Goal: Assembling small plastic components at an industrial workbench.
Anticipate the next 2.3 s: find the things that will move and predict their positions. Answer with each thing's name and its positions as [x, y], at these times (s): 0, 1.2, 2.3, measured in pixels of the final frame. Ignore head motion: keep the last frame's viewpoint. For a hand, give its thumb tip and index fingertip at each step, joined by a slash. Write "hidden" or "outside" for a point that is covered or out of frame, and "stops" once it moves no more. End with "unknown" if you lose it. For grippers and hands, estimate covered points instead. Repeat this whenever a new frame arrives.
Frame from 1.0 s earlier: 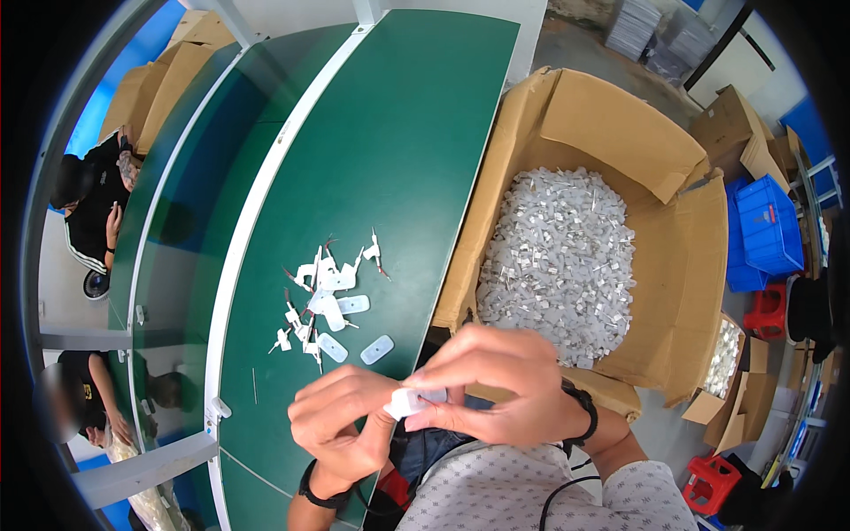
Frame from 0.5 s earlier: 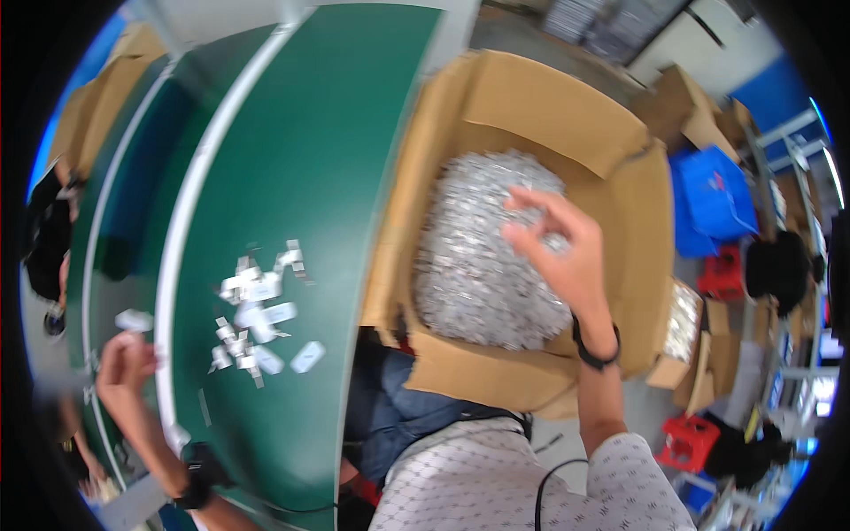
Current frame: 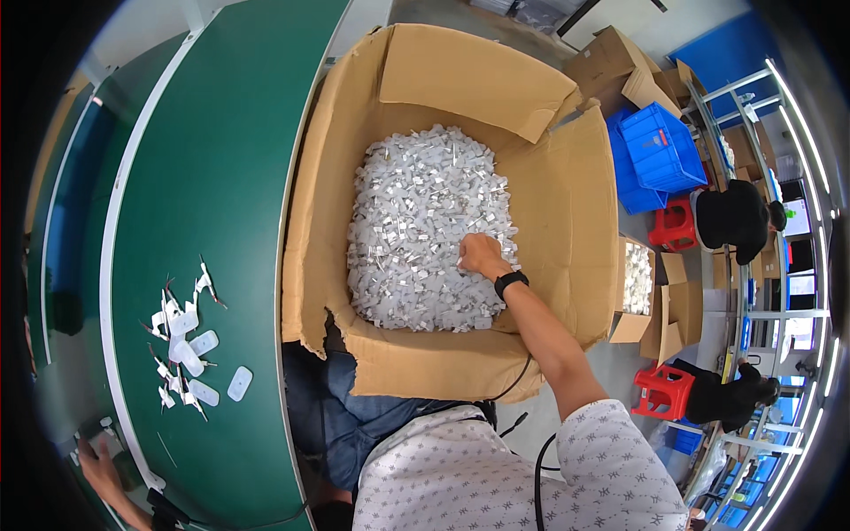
small white wired component: hidden [321, 344] [263, 418]
left hand: [95, 438]/[82, 436] [287, 438]/[250, 389] [252, 421]/[247, 412]
right hand: [467, 265]/[466, 256] [346, 338]/[325, 319] [277, 438]/[257, 417]

